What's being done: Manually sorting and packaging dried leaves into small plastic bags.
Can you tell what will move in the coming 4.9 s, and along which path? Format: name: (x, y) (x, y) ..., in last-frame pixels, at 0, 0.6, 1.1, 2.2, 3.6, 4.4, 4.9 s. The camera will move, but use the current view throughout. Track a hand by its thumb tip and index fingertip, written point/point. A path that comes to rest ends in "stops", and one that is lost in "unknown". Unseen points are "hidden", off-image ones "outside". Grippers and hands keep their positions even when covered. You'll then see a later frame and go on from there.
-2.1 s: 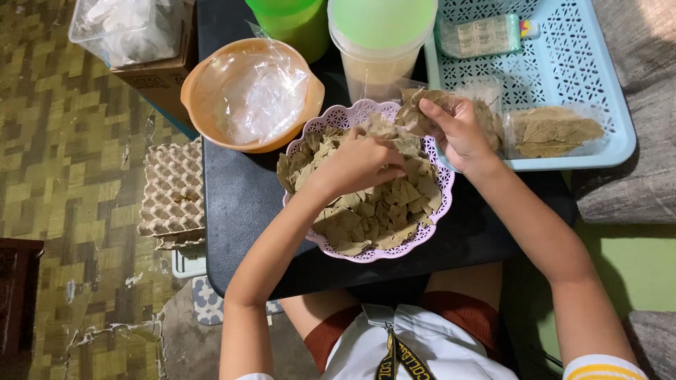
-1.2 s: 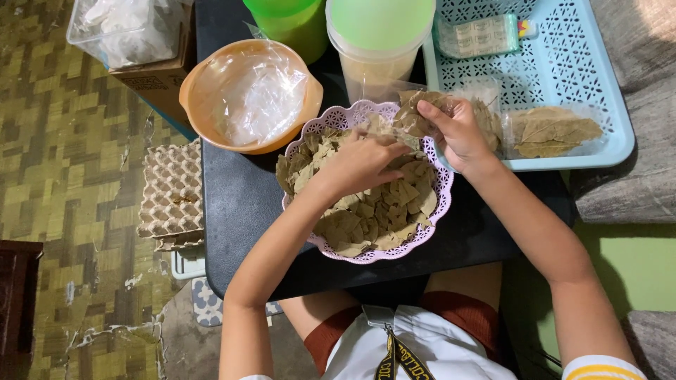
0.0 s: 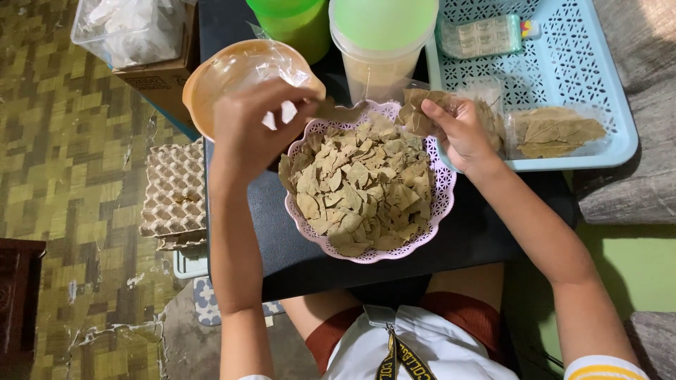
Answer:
small clear plastic bag of dried leaves: (425, 111) (419, 112) (419, 113) (412, 123) (410, 117) stops
long dried bay leaf: (340, 111) (335, 101) (334, 110) (388, 124) hidden hidden hidden
left hand: (315, 107)/(319, 100) (313, 90)/(317, 92) (308, 102)/(313, 104) (365, 126)/(370, 123) (369, 131)/(366, 129) (359, 141)/(353, 130) (353, 201)/(353, 185)
right hand: (422, 98)/(422, 108) (422, 111)/(419, 105) (420, 106)/(417, 105) (410, 119)/(407, 117) (416, 108)/(414, 105) (421, 105)/(420, 105) (418, 110)/(415, 107)

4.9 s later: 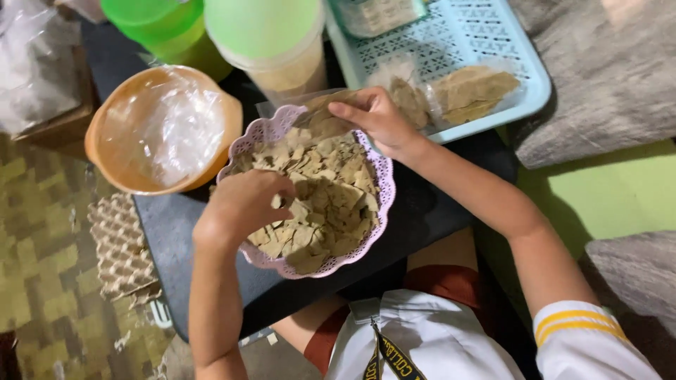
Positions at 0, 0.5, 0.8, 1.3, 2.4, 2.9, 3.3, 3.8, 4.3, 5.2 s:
small clear plastic bag of dried leaves: (322, 114) (328, 110) (328, 108) (328, 106) (322, 117) (323, 116) (324, 118) (334, 118) stops
dried bay leaf: hidden hidden hidden hidden (289, 121) (296, 118) (305, 117) (316, 121) hidden hidden
left hand: (292, 216)/(289, 198) (299, 188)/(305, 175) (301, 177)/(297, 178) (286, 172)/(304, 162) (278, 133)/(266, 127) (278, 120)/(275, 119) (291, 129)/(290, 120) (295, 131)/(305, 123) (304, 128)/(303, 122) (284, 128)/(304, 113)
right hand: (330, 106)/(328, 104) (337, 105)/(335, 102) (335, 104)/(331, 99) (336, 104)/(334, 98) (328, 108)/(327, 108) (328, 110)/(328, 113) (324, 119)/(326, 114) (326, 116)/(330, 109) (323, 122)/(329, 114) (326, 114)/(327, 105)

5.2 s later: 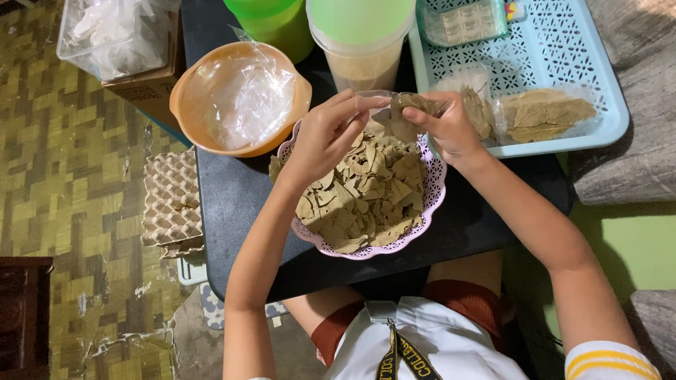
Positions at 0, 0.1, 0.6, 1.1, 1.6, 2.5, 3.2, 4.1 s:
left hand: (365, 113)/(386, 103) (365, 114)/(389, 101) (374, 121)/(386, 109) (371, 121)/(381, 110) (370, 125)/(373, 123) (370, 122)/(373, 114) (323, 126)/(327, 123) (342, 157)/(347, 150)
right hand: (397, 111)/(398, 103) (397, 109)/(398, 101) (398, 106)/(402, 101) (398, 106)/(403, 104) (395, 107)/(400, 104) (402, 98)/(407, 95) (405, 96)/(409, 97) (409, 98)/(414, 96)

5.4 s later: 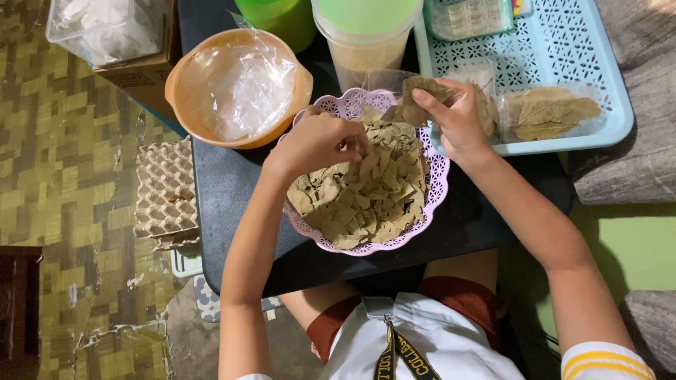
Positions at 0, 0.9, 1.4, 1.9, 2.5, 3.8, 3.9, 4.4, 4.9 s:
broad dried bay leaf: hidden (315, 73) (349, 87) (363, 95) (362, 101) hidden hidden hidden hidden
small dried bay leaf piece: hidden hidden hidden hidden hidden (341, 118) (336, 104) (342, 88) (346, 88)
left hand: (362, 160)/(363, 151) (295, 88)/(303, 76) (329, 100)/(335, 74) (346, 105)/(351, 86) (349, 109)/(350, 96) (338, 117)/(341, 110) (333, 115)/(336, 107) (328, 102)/(332, 96) (330, 96)/(333, 90)

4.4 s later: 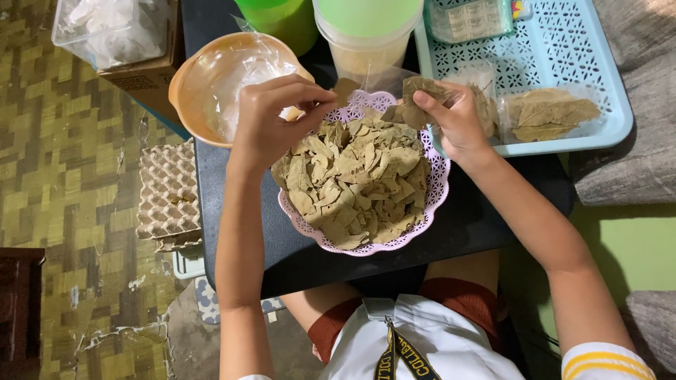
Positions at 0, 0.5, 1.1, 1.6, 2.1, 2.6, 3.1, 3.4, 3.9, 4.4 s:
small clear plastic bag of dried leaves: (410, 98) (408, 101) (404, 111) (405, 115) (407, 114) (412, 113) (410, 112) (411, 112) (407, 108) (413, 96)
small dried bay leaf piece: (344, 90) (348, 90) (375, 105) (388, 111) hidden hidden hidden hidden hidden hidden
left hand: (330, 104)/(335, 98) (333, 98)/(336, 92) (354, 111)/(362, 107) (361, 120)/(367, 125) (364, 121)/(377, 124) (382, 131)/(392, 115) (374, 117)/(386, 114) (372, 115)/(393, 104) (361, 120)/(371, 112) (372, 149)/(374, 148)
right hand: (411, 94)/(415, 89) (414, 100)/(416, 93) (403, 107)/(407, 103) (398, 111)/(402, 107) (397, 109)/(401, 105) (399, 112)/(403, 108) (399, 111)/(403, 107) (400, 111)/(404, 106) (405, 104)/(408, 99) (414, 92)/(418, 86)

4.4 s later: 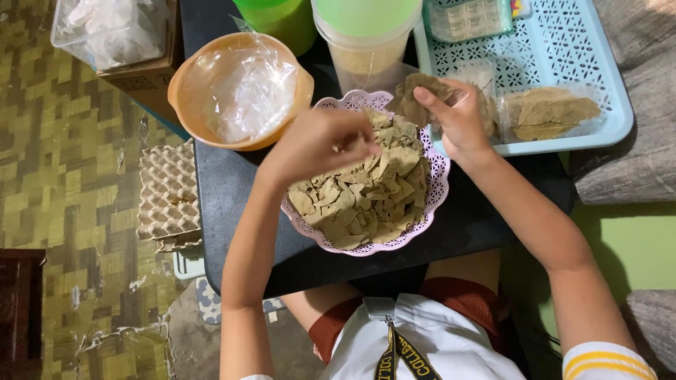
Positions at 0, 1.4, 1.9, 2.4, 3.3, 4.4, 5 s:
small clear plastic bag of dried leaves: (412, 95) (411, 94) (411, 96) (410, 94) (409, 98) (404, 107) (406, 111)
dried bay leaf: hidden hidden hidden (375, 138) (353, 85) (385, 109) (391, 112)
left hand: (372, 149)/(373, 147) (347, 160)/(357, 150) (359, 210)/(367, 199) (364, 130)/(370, 118) (328, 80)/(326, 82) (370, 111)/(367, 99) (376, 113)/(374, 107)
right hand: (414, 91)/(417, 85) (410, 91)/(415, 85) (411, 94)/(417, 86) (414, 90)/(417, 87) (414, 98)/(416, 88) (400, 104)/(406, 98) (400, 109)/(403, 102)

